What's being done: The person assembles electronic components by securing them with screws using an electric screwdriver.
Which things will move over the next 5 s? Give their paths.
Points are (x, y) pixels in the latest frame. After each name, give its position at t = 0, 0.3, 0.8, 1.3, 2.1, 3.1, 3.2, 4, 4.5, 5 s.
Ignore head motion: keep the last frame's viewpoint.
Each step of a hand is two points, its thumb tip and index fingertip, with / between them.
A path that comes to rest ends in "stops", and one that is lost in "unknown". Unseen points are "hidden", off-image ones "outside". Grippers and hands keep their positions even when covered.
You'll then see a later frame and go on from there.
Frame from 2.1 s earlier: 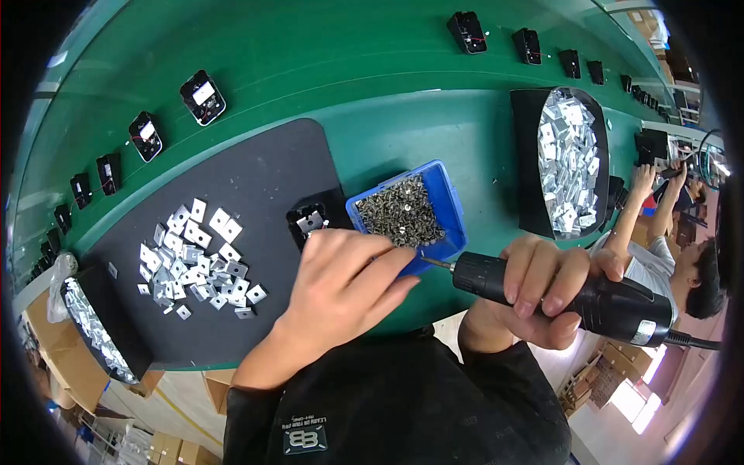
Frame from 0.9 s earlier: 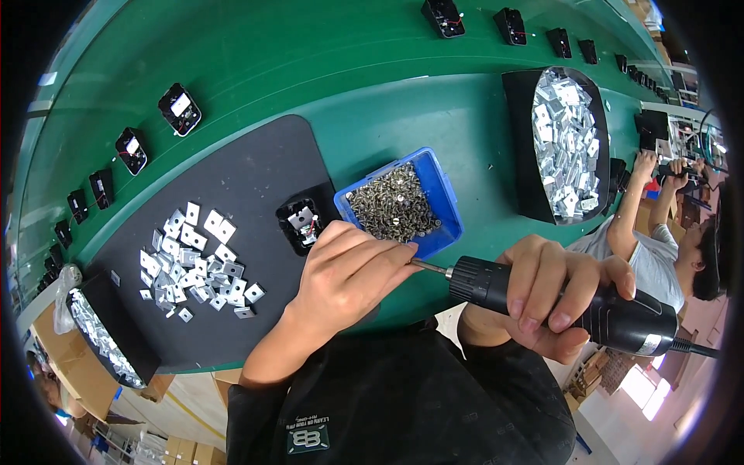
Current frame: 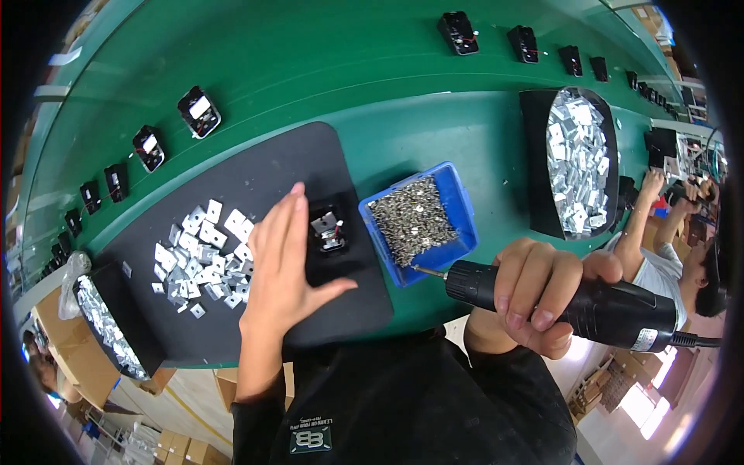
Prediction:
black electric screwdriver: (565, 302) (554, 326) (533, 339) (532, 347) (619, 316) (562, 252) (554, 240) (553, 242) (545, 241) (553, 254)
black plastic electronics housing: (327, 229) (335, 245) (378, 276) (381, 281) (322, 97) (246, 80) stops
black plastic electronics housing: (459, 34) (459, 34) (459, 34) (459, 34) (459, 34) (297, 175) (288, 209) stops
small metal plate with a hole: (324, 223) (333, 238) hidden hidden (316, 90) (247, 75) stops
small metal plate with a hole: hidden hidden hidden hidden hidden hidden hidden (226, 243) (282, 212) (286, 200)
left hand: (346, 279)/(305, 194) (344, 271)/(321, 212) (373, 297)/(383, 242) (380, 297)/(387, 241) (318, 133)/(303, 62) (314, 206)/(305, 136) (303, 236)/(291, 174) (234, 251)/(223, 240) (280, 219)/(272, 209) (271, 218)/(253, 172)
right hand: (565, 334)/(618, 255) (553, 377)/(623, 301) (509, 383)/(604, 315) (494, 379)/(569, 350) (616, 375)/(684, 297) (563, 283)/(586, 185) (558, 270)/(579, 162) (560, 263)/(584, 177) (544, 267)/(563, 174) (555, 288)/(582, 193)

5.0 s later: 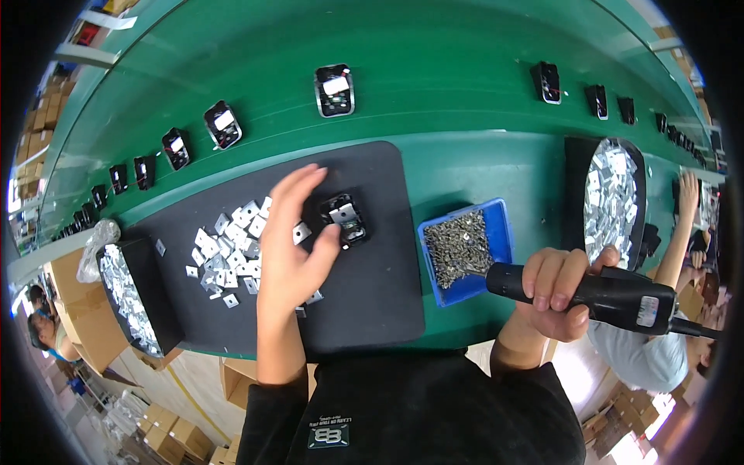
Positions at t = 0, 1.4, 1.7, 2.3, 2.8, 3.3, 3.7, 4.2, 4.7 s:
black electric screwdriver: (581, 294) (596, 317) (594, 317) (591, 306) (585, 310) (573, 326) (574, 323) stops
black plastic electronics housing: (344, 220) (344, 220) (344, 220) (344, 220) (351, 226) (409, 275) (418, 276) (423, 276) (427, 276)
small metal plate with a hole: (342, 214) (342, 214) (342, 214) (342, 214) (350, 216) (408, 265) (417, 267) (423, 265) (427, 265)
left hand: (329, 227)/(320, 182) (463, 323)/(447, 297) (462, 326)/(447, 298) (450, 319)/(426, 271) (365, 247)/(345, 190) (420, 293)/(414, 223) (426, 294)/(425, 222) (432, 298)/(433, 221) (430, 295)/(435, 225)
right hand: (579, 324)/(613, 242) (624, 360)/(665, 287) (625, 360)/(665, 283) (610, 352)/(648, 275) (594, 365)/(646, 270) (543, 377)/(633, 299) (550, 373)/(632, 298) (556, 370)/(634, 294) (550, 367)/(632, 296)

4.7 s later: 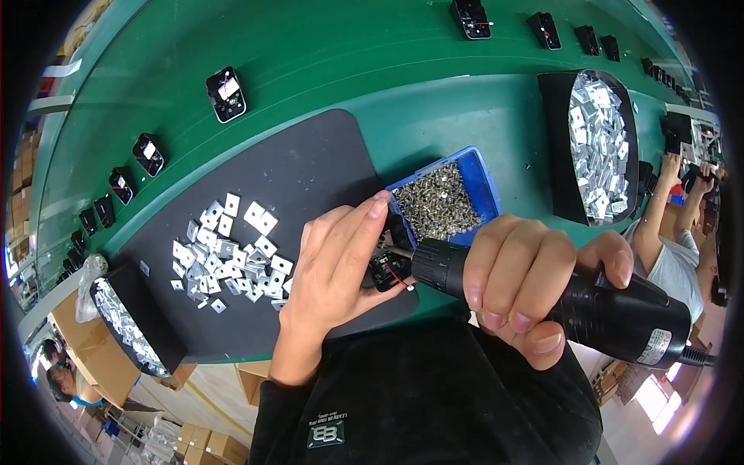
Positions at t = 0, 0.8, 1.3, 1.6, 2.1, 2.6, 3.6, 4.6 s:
black electric screwdriver: (558, 299) (556, 315) (609, 262) (570, 234) (584, 263) (569, 241) (576, 248) (574, 272)
black plastic electronics housing: (389, 253) (398, 258) (310, 88) (302, 73) stops
black plastic electronics housing: (471, 19) (471, 19) (471, 19) (471, 19) (454, 34) (320, 226) stops
small metal plate with a hole: (385, 242) (333, 127) (309, 76) (283, 80) (236, 91) stops
small metal plate with a hole: hidden hidden hidden hidden hidden hidden (333, 231) (317, 216)
left hand: (400, 271)/(382, 197) (400, 269)/(401, 204) (335, 108)/(296, 51) (350, 76)/(317, 12) (438, 72)/(429, 16) (322, 256)/(282, 200) (322, 242)/(316, 233) (310, 234)/(299, 203)
right hand: (532, 358)/(634, 265) (510, 367)/(587, 325) (556, 271)/(616, 207) (503, 233)/(549, 184) (551, 278)/(591, 217) (556, 256)/(585, 184) (578, 266)/(612, 187) (579, 305)/(621, 226)

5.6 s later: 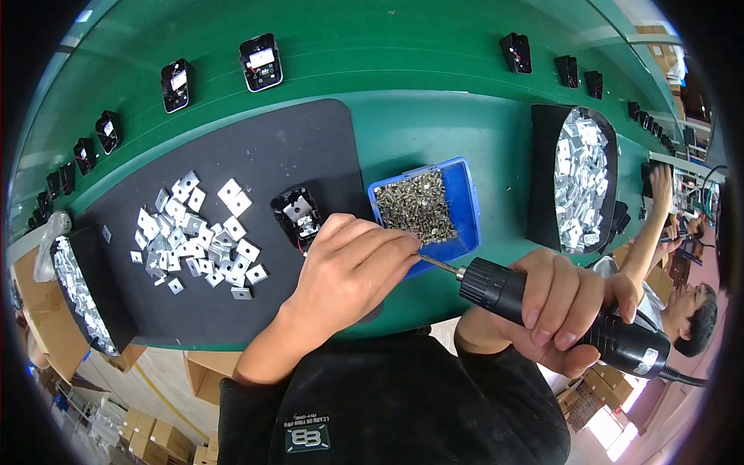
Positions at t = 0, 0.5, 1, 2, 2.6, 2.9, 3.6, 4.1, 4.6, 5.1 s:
black electric screwdriver: (567, 316) (563, 311) (558, 307) (515, 304) (508, 309) (510, 311) (592, 306) (513, 205) (468, 177) (481, 191)
black plastic electronics housing: (298, 216) (298, 216) (298, 216) (338, 255) (349, 265) (354, 270) (328, 190) (315, 54) (302, 49) (302, 49)
black plastic electronics housing: (515, 53) (515, 53) (515, 53) (515, 53) (515, 53) (515, 53) (515, 53) (515, 53) (467, 48) (325, 112)
small metal plate with a hole: (298, 209) (298, 209) (298, 209) (339, 240) (348, 248) (353, 252) (318, 181) (309, 102) (305, 45) (305, 45)
left hand: (404, 260)/(411, 241) (407, 265)/(406, 252) (403, 264)/(397, 258) (346, 279)/(333, 213) unknown
right hand: (589, 373)/(637, 308) (579, 364)/(624, 296) (567, 360)/(616, 284) (513, 358)/(603, 224) (482, 353)/(573, 252) (470, 354)/(556, 279) (581, 350)/(646, 264) (449, 207)/(496, 151) (423, 191)/(452, 137) (432, 193)/(470, 145)

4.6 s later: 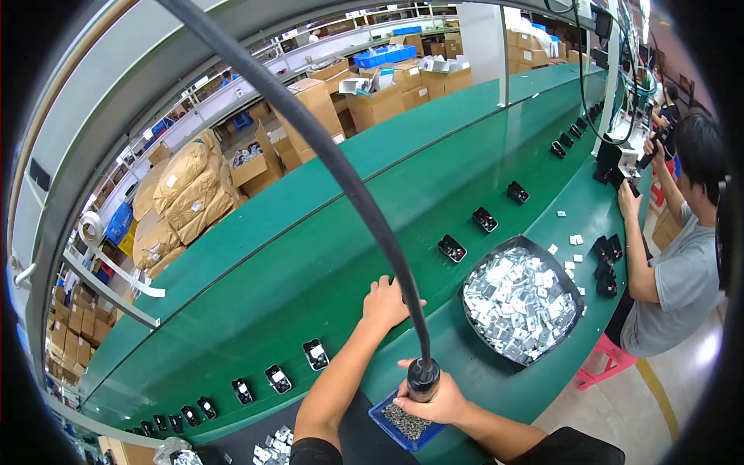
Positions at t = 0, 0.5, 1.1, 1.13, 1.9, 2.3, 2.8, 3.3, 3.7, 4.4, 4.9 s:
black electric screwdriver: (422, 381) (438, 383) (458, 369) (459, 369) (464, 369) (458, 370) (455, 373) (458, 374) (459, 374) (458, 388) (469, 397)
black plastic electronics housing: (399, 295) (332, 387) (353, 423) stops
small metal plate with a hole: hidden hidden hidden hidden hidden (322, 460) (323, 452) (347, 428) (353, 422) stops
left hand: (419, 304)/(397, 270) (358, 394)/(323, 365) (351, 442)/(325, 422) (343, 445)/(319, 427) (333, 464)/(322, 454) (329, 464)/(319, 454) (330, 451)/(321, 447) (349, 433)/(342, 428) (350, 426)/(337, 420) (379, 437)/(371, 424) (432, 425)/(421, 414)
right hand: (396, 404)/(401, 368) (408, 401)/(413, 365) (422, 394)/(430, 354) (423, 394)/(431, 354) (424, 393)/(433, 349) (432, 383)/(443, 336) (432, 386)/(443, 337) (429, 394)/(440, 347) (429, 396)/(437, 350) (456, 404)/(465, 345) (474, 414)/(487, 346)

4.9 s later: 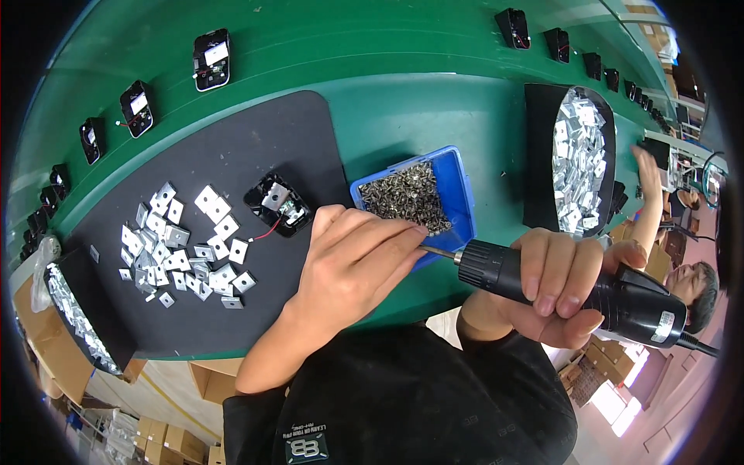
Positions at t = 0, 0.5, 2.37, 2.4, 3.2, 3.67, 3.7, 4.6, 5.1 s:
black electric screwdriver: (574, 289) (578, 302) (555, 304) (558, 303) (545, 300) (533, 321) (532, 325) (473, 370) (495, 377)
black plastic electronics housing: (278, 205) (278, 205) (278, 205) (278, 205) (278, 205) (293, 218) (296, 230) (323, 288) (348, 293)
small metal plate with a hole: (276, 196) (276, 196) (276, 196) (276, 196) (276, 196) (285, 210) (287, 220) (313, 276) hidden
left hand: (414, 256)/(413, 233) (421, 268)/(413, 248) (408, 279)/(381, 260) (410, 283)/(382, 262) (375, 276)/(338, 225) (310, 243)/(280, 182) (314, 249)/(284, 188) (347, 296)/(320, 240) (360, 306)/(349, 257)
right hand: (595, 340)/(650, 243) (588, 350)/(647, 268) (570, 349)/(642, 259) (575, 349)/(645, 257) (554, 344)/(628, 255) (542, 395)/(655, 275) (536, 398)/(658, 281) (446, 423)/(582, 376) (429, 413)/(530, 399)

